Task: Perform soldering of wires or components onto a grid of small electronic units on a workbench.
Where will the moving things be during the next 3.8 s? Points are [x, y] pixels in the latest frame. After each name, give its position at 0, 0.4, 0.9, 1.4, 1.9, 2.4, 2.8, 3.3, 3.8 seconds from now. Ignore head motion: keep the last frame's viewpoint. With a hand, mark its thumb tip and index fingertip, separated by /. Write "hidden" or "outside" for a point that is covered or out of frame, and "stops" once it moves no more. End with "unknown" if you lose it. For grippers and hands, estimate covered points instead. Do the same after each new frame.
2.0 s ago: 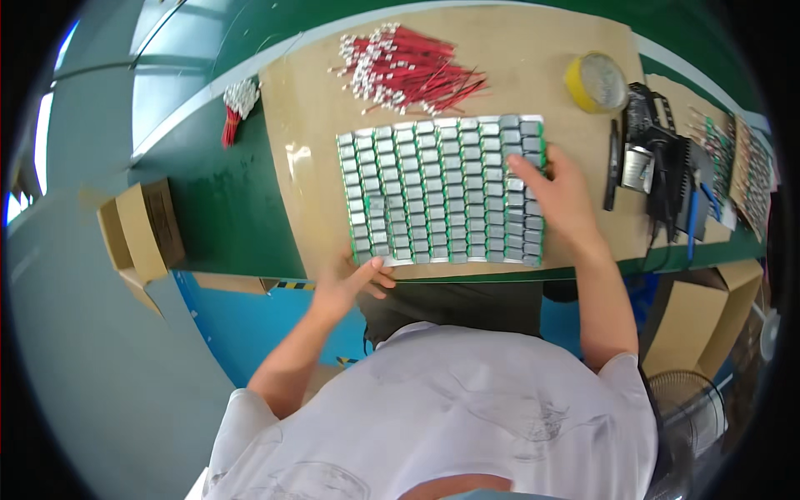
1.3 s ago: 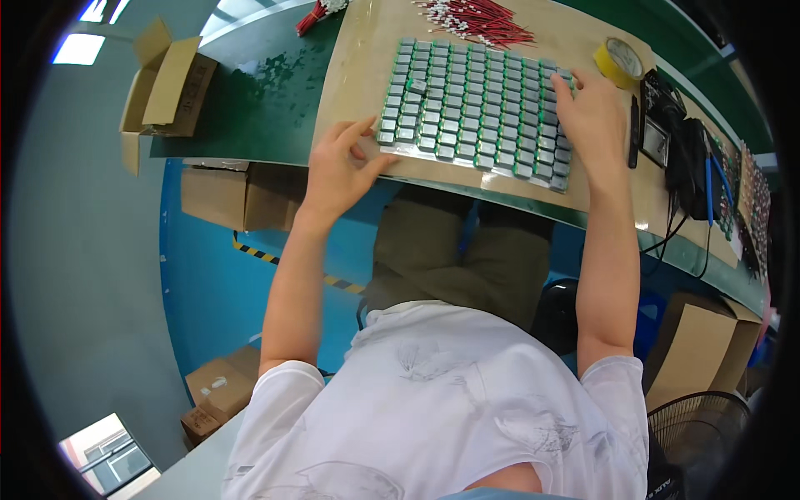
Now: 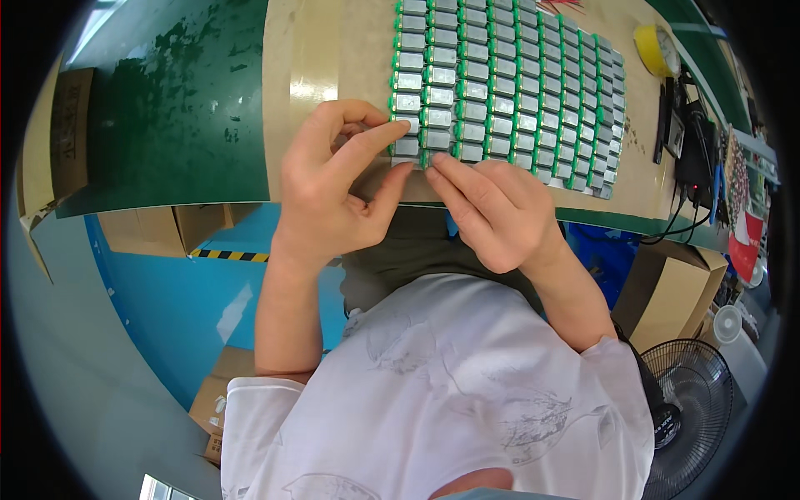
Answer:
white sheet with grid of silver-green cells: [510, 90] [511, 92] [538, 97] [529, 83] stops
single strip of silver-green cells: [612, 119] [625, 128] [618, 127] [604, 120] [603, 111] [597, 109] [599, 104] [603, 113] [587, 134]
left hand: [398, 162]/[404, 124] [397, 169]/[395, 117] [484, 136]/[501, 73] [588, 146]/[611, 88] [584, 150]/[596, 84] [577, 149]/[589, 83] [576, 141]/[592, 84] [585, 152]/[597, 90] [590, 114]/[598, 49]
right hand: [462, 201]/[444, 167] [466, 210]/[456, 175] [599, 202]/[620, 185] [582, 195]/[602, 165] [595, 183]/[615, 146] [597, 177]/[608, 145] [594, 172]/[609, 133] [613, 163]/[622, 128] [603, 82]/[608, 55]

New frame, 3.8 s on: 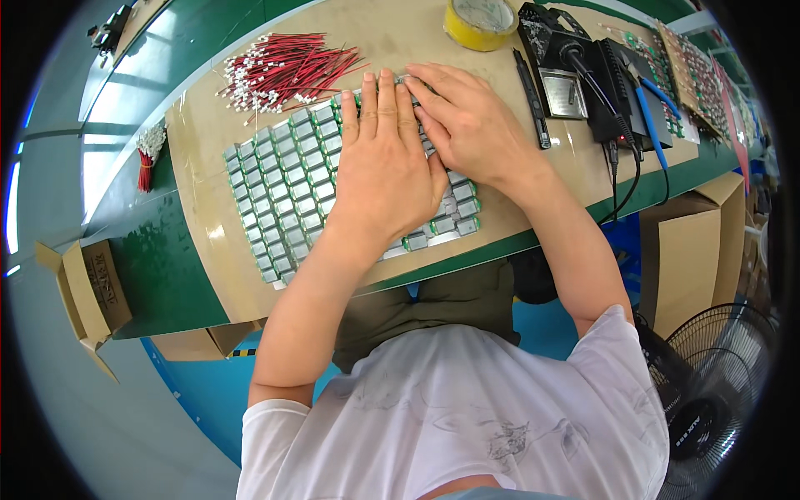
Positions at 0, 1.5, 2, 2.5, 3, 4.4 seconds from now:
white sheet with grid of silver-green cells: [348, 177] [348, 177] [348, 177] [348, 177] [348, 177] [332, 185]
single strip of silver-green cells: [450, 169] [469, 159] [471, 158] [477, 148] [497, 151] [509, 184]
left hand: [432, 153]/[398, 87] [438, 211]/[422, 144] [436, 211]/[419, 145] [425, 156]/[424, 96] [427, 102]/[437, 92] [247, 252]/[256, 247]
right hand: [425, 113]/[414, 82] [474, 227]/[473, 196] [475, 244]/[476, 225] [492, 234]/[496, 206] [526, 216]/[533, 183] [475, 196]/[482, 182]

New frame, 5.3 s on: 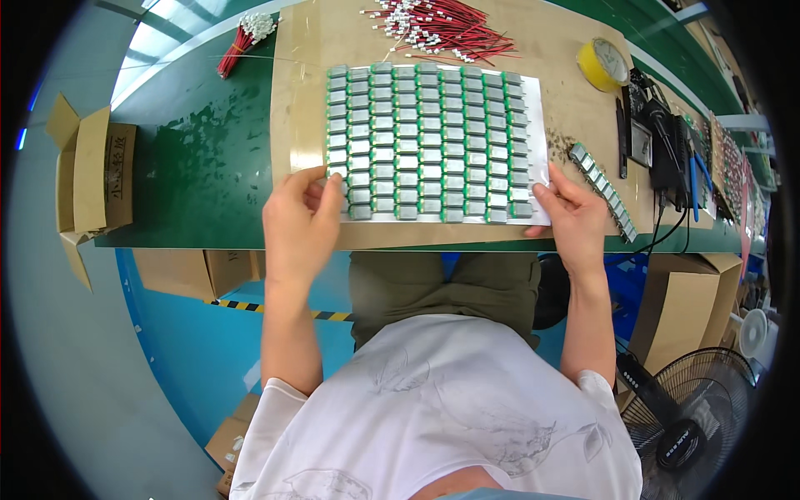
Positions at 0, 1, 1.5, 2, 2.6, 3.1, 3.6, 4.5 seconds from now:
white sheet with grid of silver-green cells: [435, 144] [384, 139] stops
single strip of silver-green cells: [604, 187] [602, 195] [581, 204] [551, 184] [528, 160] [527, 153] [527, 150] [518, 149]
left hand: [335, 180]/[326, 174] [565, 176]/[592, 156] [542, 216]/[542, 205] [529, 232]/[520, 220] [534, 220]/[516, 215] [539, 210]/[515, 193] [536, 207]/[514, 181] [531, 206]/[508, 172]
right hand: [536, 187]/[541, 164] [607, 235]/[624, 213] [597, 222]/[606, 195] [579, 172]/[568, 151] [548, 140]/[527, 126] [549, 123]/[530, 102] [526, 104]/[523, 93] [521, 136]/[510, 109]

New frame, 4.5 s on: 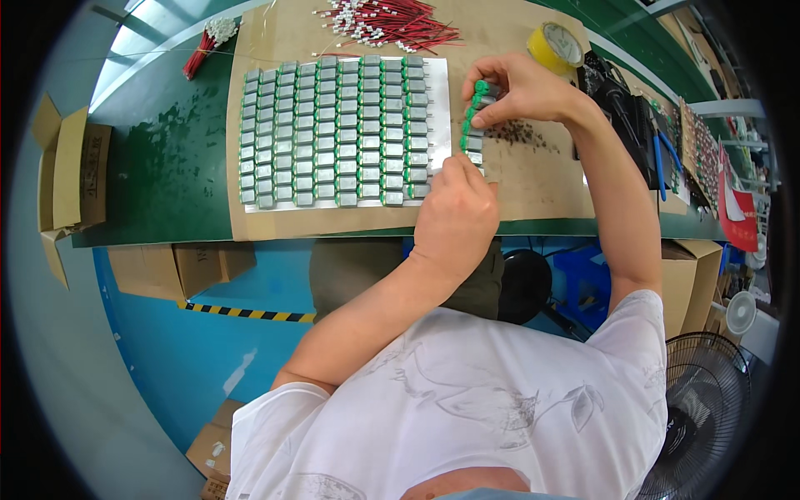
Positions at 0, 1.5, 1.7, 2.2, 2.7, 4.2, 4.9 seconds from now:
single strip of silver-green cells: [474, 135] [472, 135] [477, 137] [463, 120] [452, 112] [447, 129] [446, 128]
left hand: [490, 192]/[464, 158] [488, 184]/[461, 169] [490, 184]/[465, 169] [475, 166]/[453, 155] [487, 173]/[458, 144] [462, 207]/[458, 173] unknown
right hand: [476, 123]/[466, 98] [479, 160]/[458, 138] [488, 164]/[468, 141] [473, 145]/[454, 123] [461, 124]/[441, 93] [441, 81]/[434, 62] [451, 74]/[439, 61]

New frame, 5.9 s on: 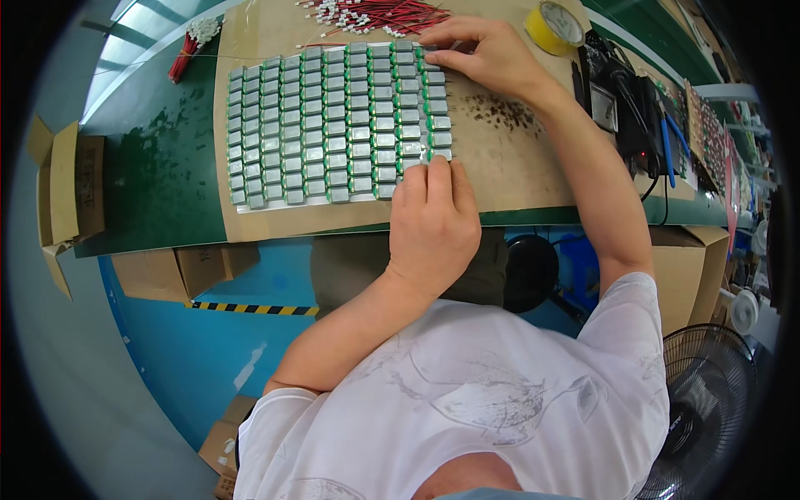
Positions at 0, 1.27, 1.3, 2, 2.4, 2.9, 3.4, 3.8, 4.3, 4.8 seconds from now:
left hand: [455, 194]/[451, 162] [439, 214]/[429, 191] [441, 213]/[431, 189] [298, 156]/[262, 145] [217, 136]/[201, 151] [238, 128]/[215, 149] [247, 124]/[217, 147] [246, 117]/[223, 152] [255, 111]/[235, 145] [226, 120]/[229, 152]
right hand: [432, 58]/[422, 42] [443, 154]/[442, 128] [440, 155]/[440, 130] [445, 117]/[456, 97] [436, 101]/[449, 86] [429, 85]/[442, 70] [435, 76]/[456, 58] [438, 80]/[458, 73] [457, 78]/[461, 73] [481, 98]/[473, 93]

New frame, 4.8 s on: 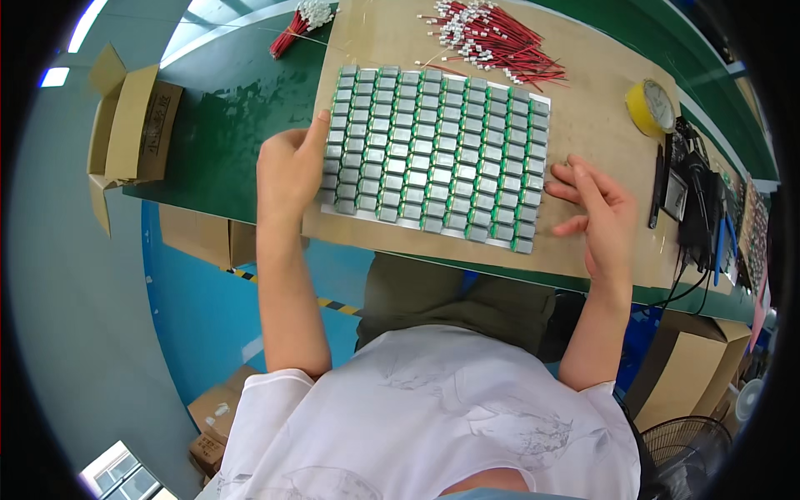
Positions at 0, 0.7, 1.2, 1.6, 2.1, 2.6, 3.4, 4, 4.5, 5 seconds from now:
thin solder wire: [314, 40] [314, 40] [314, 40] [314, 40] [314, 40] [314, 40] [314, 40] [284, 51] [260, 61] [255, 52]
left hand: [326, 113]/[319, 144] [336, 135]/[323, 169] [339, 130]/[320, 167] [342, 133]/[324, 174] [343, 133]/[326, 171] [335, 150]/[327, 155] [347, 150]/[328, 133] [352, 146]/[334, 123] [312, 62]/[309, 68] [291, 36]/[312, 41]
right hand: [575, 164]/[567, 154] [556, 217]/[549, 204] [544, 215]/[541, 204] [553, 212]/[552, 205] [552, 214]/[554, 207] [535, 266]/[547, 233] [543, 166]/[547, 136] [539, 154]/[544, 129] [659, 31]/[657, 32] [674, 52]/[669, 47]

